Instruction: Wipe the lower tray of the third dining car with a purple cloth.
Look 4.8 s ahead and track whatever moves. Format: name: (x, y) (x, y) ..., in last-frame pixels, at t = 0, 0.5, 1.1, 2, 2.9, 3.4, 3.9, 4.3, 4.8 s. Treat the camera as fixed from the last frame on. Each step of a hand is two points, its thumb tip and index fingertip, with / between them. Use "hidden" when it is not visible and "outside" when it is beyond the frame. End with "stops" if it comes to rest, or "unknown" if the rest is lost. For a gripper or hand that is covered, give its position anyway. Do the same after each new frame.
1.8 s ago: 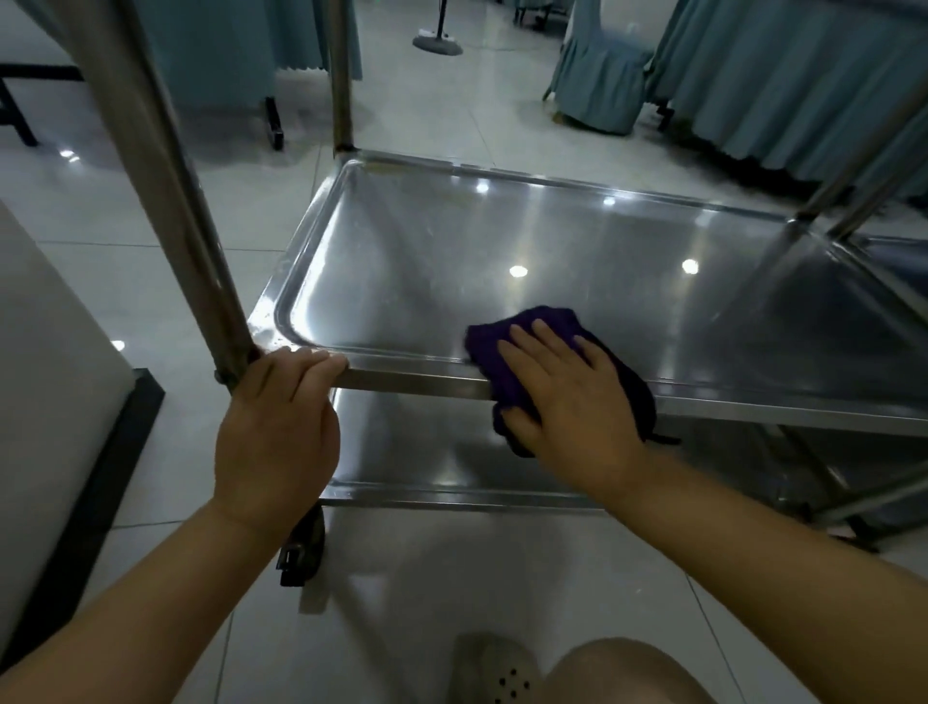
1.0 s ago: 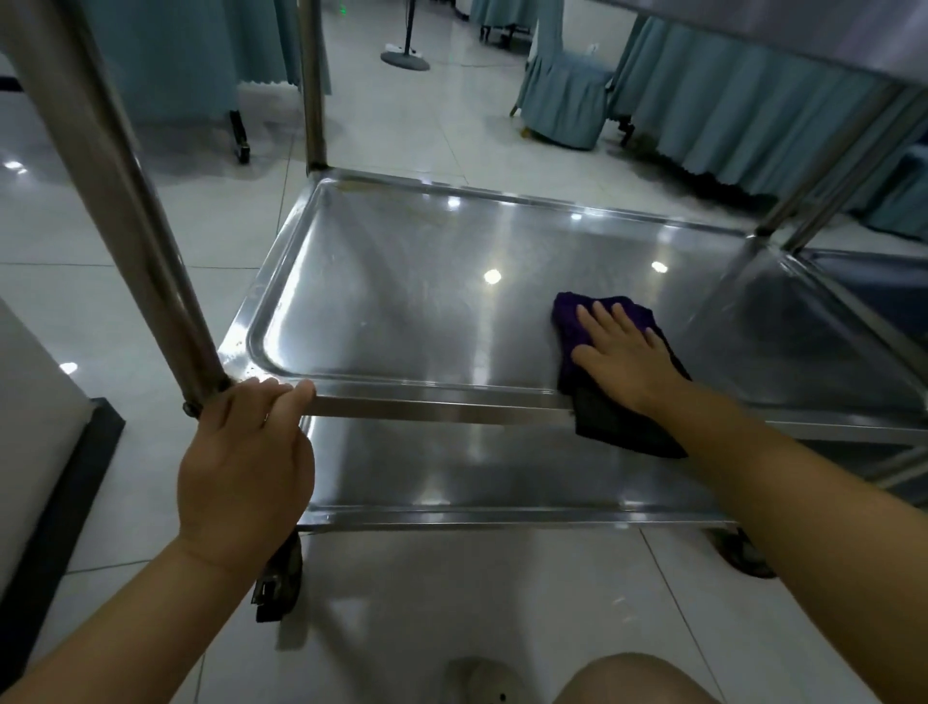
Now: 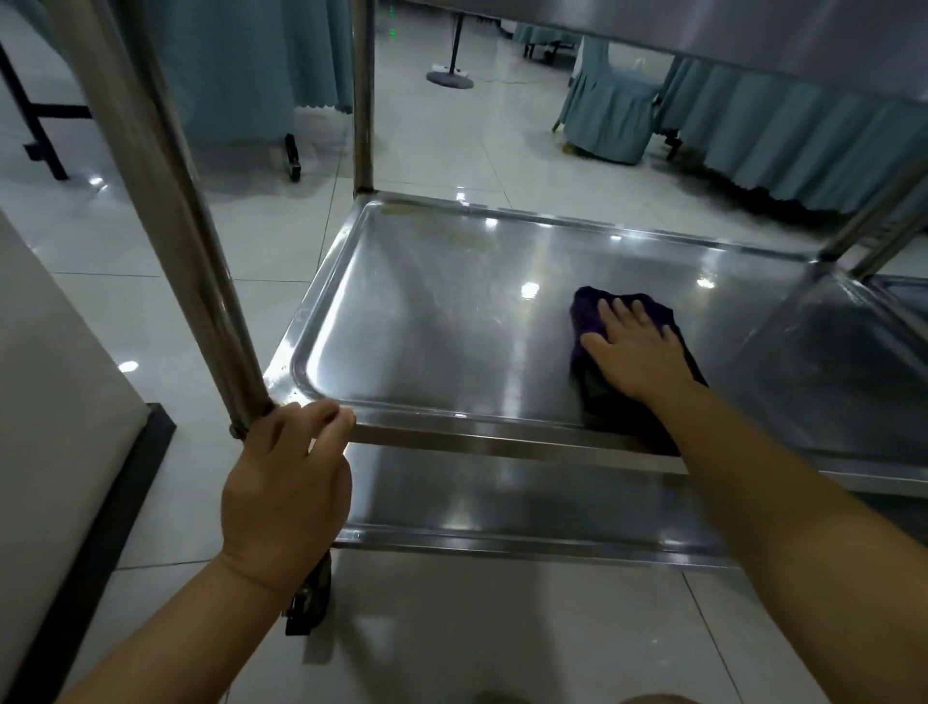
purple cloth: (629, 353) (379, 325) (628, 321) (556, 298) (574, 351) (840, 386) (632, 411) (856, 445) (651, 435)
left hand: (329, 447)/(331, 412) (320, 435)/(330, 414) (424, 383)/(412, 372) (412, 375)/(393, 394) (537, 385)/(506, 386) (532, 385)/(510, 402) (526, 386)/(514, 382) (479, 430)/(479, 423) (525, 401)/(518, 388)
right hand: (588, 334)/(602, 299) (325, 312)/(337, 270) (591, 306)/(606, 279) (521, 291)/(522, 259) (539, 351)/(529, 304) (805, 360)/(822, 339) (599, 389)/(604, 345) (812, 422)/(816, 392) (606, 474)/(599, 419)

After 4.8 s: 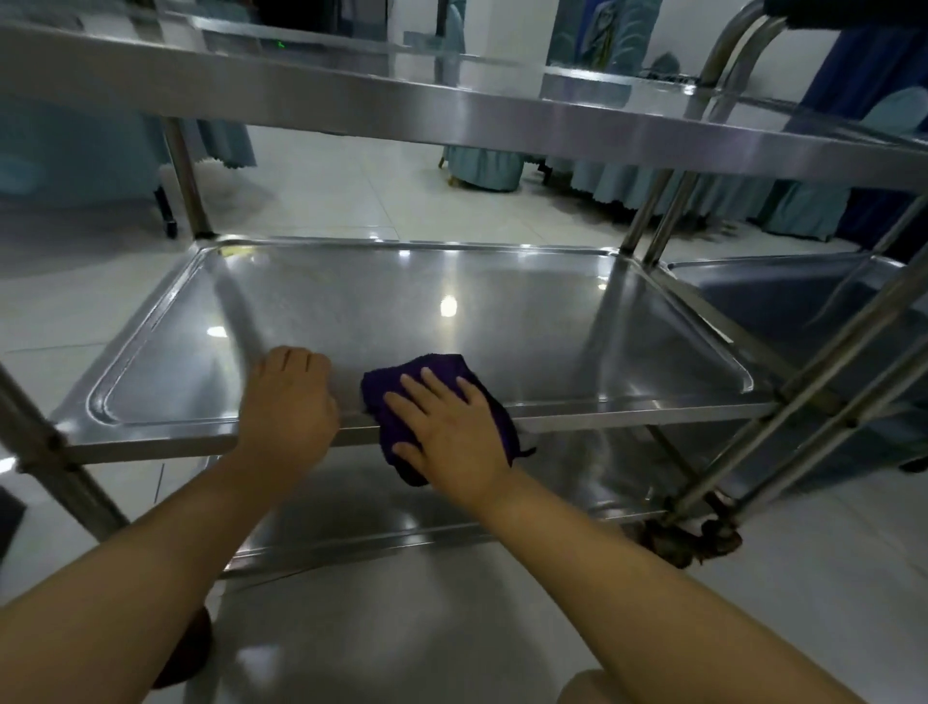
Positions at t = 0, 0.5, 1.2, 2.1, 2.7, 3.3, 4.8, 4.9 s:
purple cloth: (438, 411) (728, 399) (564, 366) (514, 341) (675, 332) (643, 315) (665, 400) (606, 408)
left hand: (319, 400)/(315, 390) (480, 375)/(460, 376) (465, 379)/(464, 379) (470, 383)/(463, 383) (531, 376)/(515, 375) (534, 371)/(515, 377) (481, 377)/(477, 386) (454, 376)/(449, 384)
right hand: (400, 450)/(396, 406) (717, 401)/(705, 373) (531, 364)/(525, 328) (482, 339)/(472, 307) (642, 324)/(646, 300) (617, 306)/(614, 285) (641, 434)/(660, 390) (586, 442)/(599, 395)

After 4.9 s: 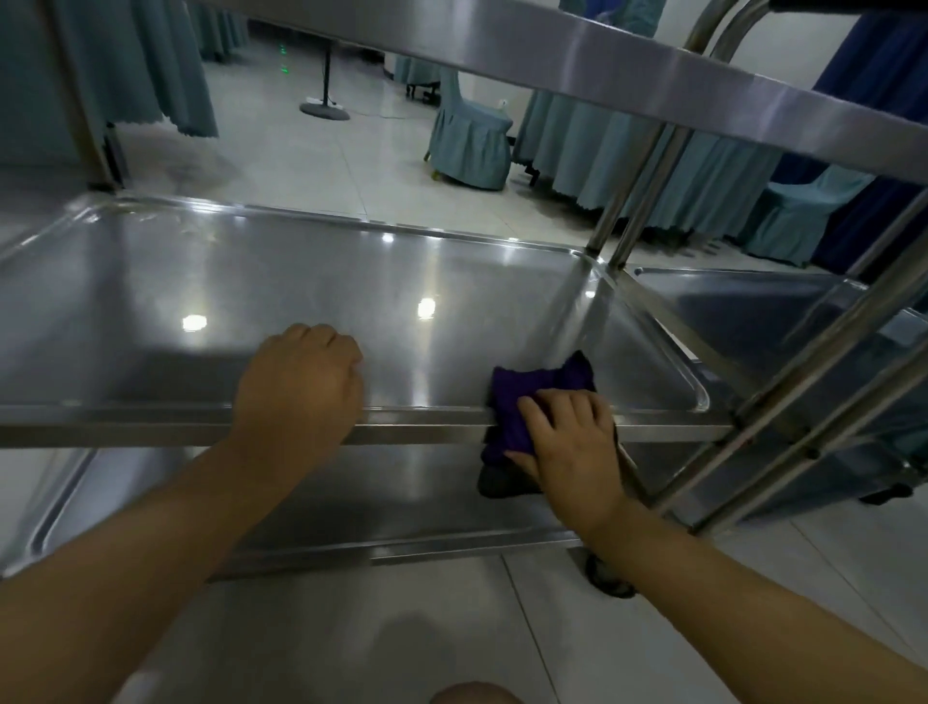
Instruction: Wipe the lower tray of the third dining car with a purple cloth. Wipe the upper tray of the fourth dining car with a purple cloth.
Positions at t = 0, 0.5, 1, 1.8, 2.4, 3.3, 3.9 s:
purple cloth: (536, 418) (192, 410) outside hidden hidden outside outside
left hand: (340, 366)/(339, 376) outside outside unknown
right hand: (511, 456)/(529, 402) (155, 462)/(153, 401) outside unknown

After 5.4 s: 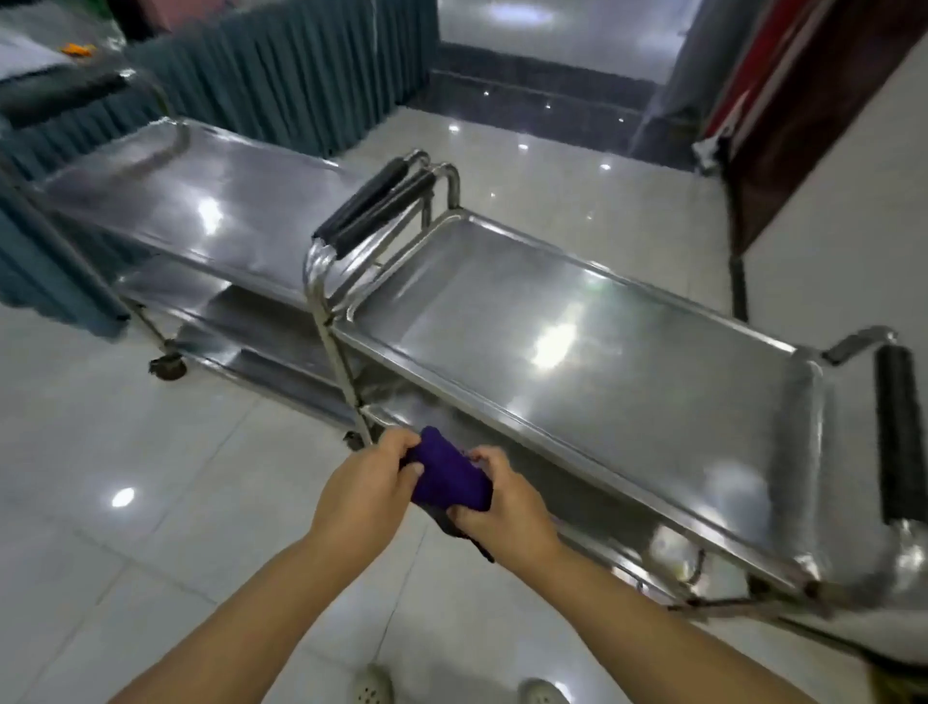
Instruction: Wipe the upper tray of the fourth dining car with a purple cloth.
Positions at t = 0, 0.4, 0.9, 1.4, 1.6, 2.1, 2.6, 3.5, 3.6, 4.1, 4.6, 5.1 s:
purple cloth: (448, 479) (532, 581) (648, 610) (604, 541) (582, 529) (678, 556) (609, 483) (587, 455) (609, 459) (633, 517) (678, 562) (594, 531)
left hand: (417, 457)/(421, 433) (498, 556)/(518, 541) (554, 549)/(570, 534) (546, 534)/(555, 489) (549, 533)/(558, 486) (554, 528)/(562, 487) (556, 528)/(559, 483) (559, 535)/(559, 494) (560, 534)/(560, 492) (560, 533)/(570, 477) (558, 533)/(561, 476) (549, 529)/(549, 486)
right hand: (446, 514)/(458, 456) (533, 598)/(537, 566) (650, 623)/(655, 624) (582, 544)/(597, 539) (564, 537)/(577, 514) (672, 549)/(688, 535) (594, 479)/(605, 457) (580, 455)/(585, 434) (601, 459)/(604, 442) (623, 510)/(638, 490) (669, 556)/(683, 540) (581, 542)/(589, 525)

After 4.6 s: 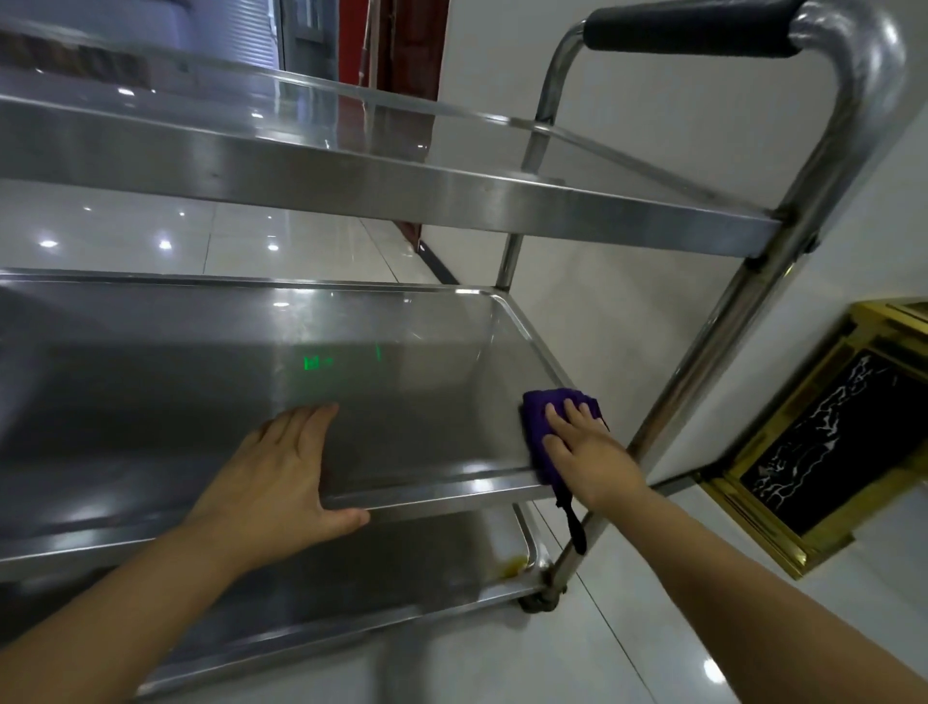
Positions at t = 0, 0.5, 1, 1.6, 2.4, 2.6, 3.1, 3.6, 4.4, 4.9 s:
purple cloth: (561, 434) (429, 471) (469, 473) (160, 515) outside outside (95, 449) outside (135, 390) outside
left hand: (367, 518)/(321, 419) (344, 527)/(306, 448) (302, 535)/(259, 461) outside outside outside outside outside outside outside
right hand: (548, 432)/(545, 404) (419, 506)/(417, 471) (457, 507)/(453, 454) (119, 588)/(154, 496) outside outside (57, 456)/(113, 398) outside (80, 396)/(131, 345) outside

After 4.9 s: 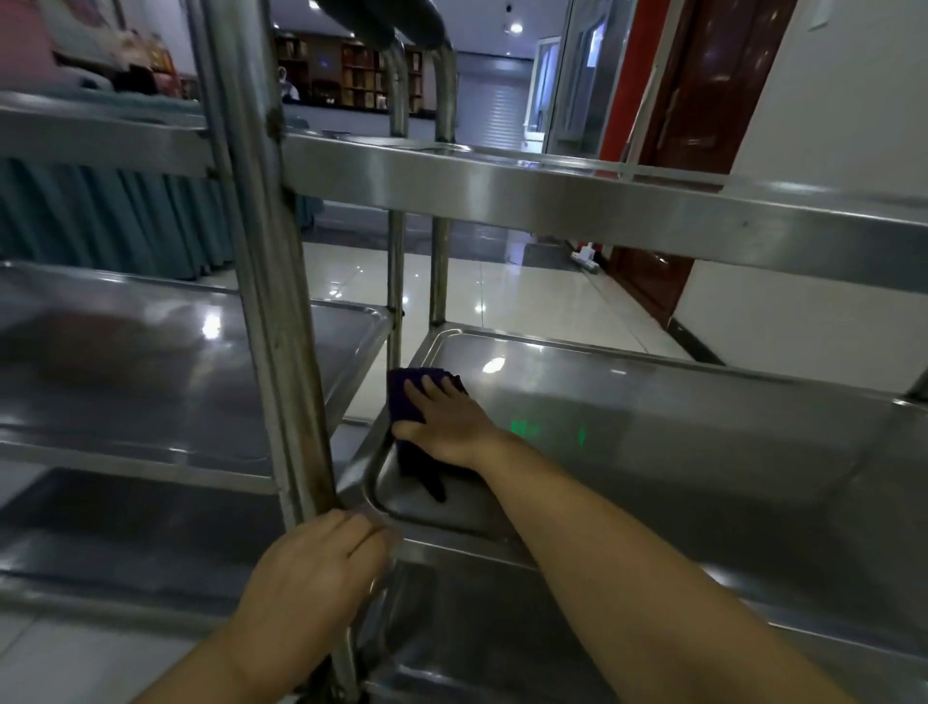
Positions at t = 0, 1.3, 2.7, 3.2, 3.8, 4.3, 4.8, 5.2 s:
purple cloth: (423, 415) (384, 462) (683, 435) (487, 486) (781, 474) (693, 506) outside (774, 541)
left hand: (373, 556)/(392, 537) (374, 548)/(377, 541) (485, 562)/(496, 552) (497, 581)/(495, 564) (581, 570)/(571, 572) (672, 592)/(657, 591) (787, 610)/(749, 607) (781, 610)/(742, 606)
right hand: (393, 425)/(407, 380) (370, 483)/(352, 430) (656, 439)/(655, 412) (485, 516)/(460, 457) (745, 469)/(752, 430) (691, 532)/(662, 467) (905, 515)/(897, 476) (779, 581)/(740, 506)

